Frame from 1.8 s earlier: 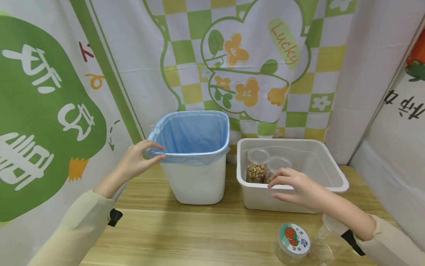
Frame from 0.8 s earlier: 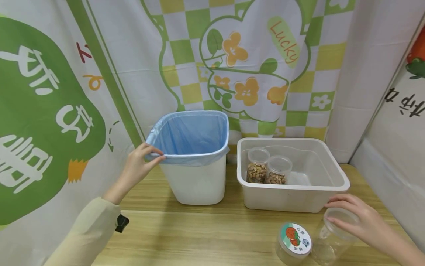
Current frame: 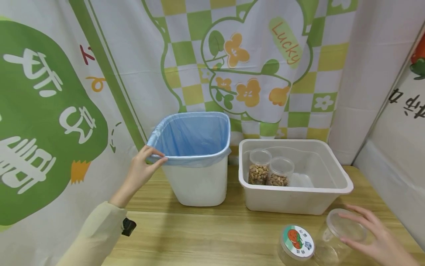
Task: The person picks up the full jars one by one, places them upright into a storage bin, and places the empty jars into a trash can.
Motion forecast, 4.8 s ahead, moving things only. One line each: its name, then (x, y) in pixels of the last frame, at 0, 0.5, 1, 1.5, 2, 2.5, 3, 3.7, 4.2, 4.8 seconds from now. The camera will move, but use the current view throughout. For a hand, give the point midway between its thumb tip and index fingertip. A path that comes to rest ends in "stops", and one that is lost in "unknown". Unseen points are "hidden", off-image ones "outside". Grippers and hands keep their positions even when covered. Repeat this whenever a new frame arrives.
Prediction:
tall clear empty jar with clear lid: (337, 238) (337, 237) (338, 237) (343, 226) (341, 213) (324, 200) (297, 191) (268, 173) (254, 153) (237, 129)
right hand: (331, 225) (329, 226) (332, 223) (342, 212) (339, 199) (322, 185) (295, 173) (269, 150) (262, 126) (248, 98)

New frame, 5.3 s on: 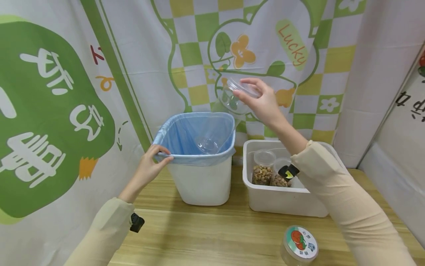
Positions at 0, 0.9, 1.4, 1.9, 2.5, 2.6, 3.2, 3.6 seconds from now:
tall clear empty jar with clear lid: (225, 117) (208, 127) (206, 134) hidden hidden hidden hidden hidden
right hand: (231, 89) (203, 102) (199, 113) (200, 121) (211, 136) (213, 138) (228, 156) (235, 175)

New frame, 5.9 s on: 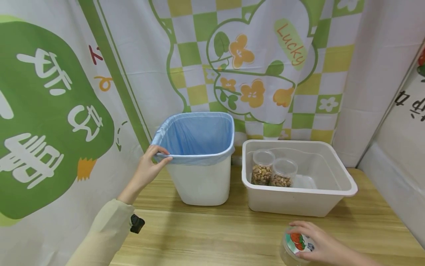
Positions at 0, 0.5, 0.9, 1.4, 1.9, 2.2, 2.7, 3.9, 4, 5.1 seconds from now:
clear empty jar with fruit-label lid: (297, 248) (298, 247) (298, 247) (297, 247) (295, 246) (293, 243) (289, 232) (279, 193) (278, 191) (257, 155)
right hand: (282, 240) (284, 244) (285, 245) (284, 244) (282, 241) (280, 237) (278, 226) (270, 190) (269, 188) (251, 152)

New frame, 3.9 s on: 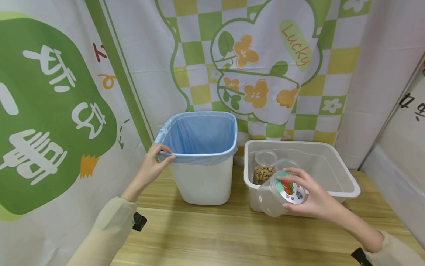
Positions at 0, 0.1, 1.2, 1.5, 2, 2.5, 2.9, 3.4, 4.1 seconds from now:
clear empty jar with fruit-label lid: (282, 194) (282, 192) (261, 155) (257, 144) (242, 130) (227, 126) (219, 127) (213, 130) hidden
right hand: (273, 190) (272, 188) (254, 152) (250, 141) (234, 126) (219, 122) (211, 122) (203, 127) (196, 130)

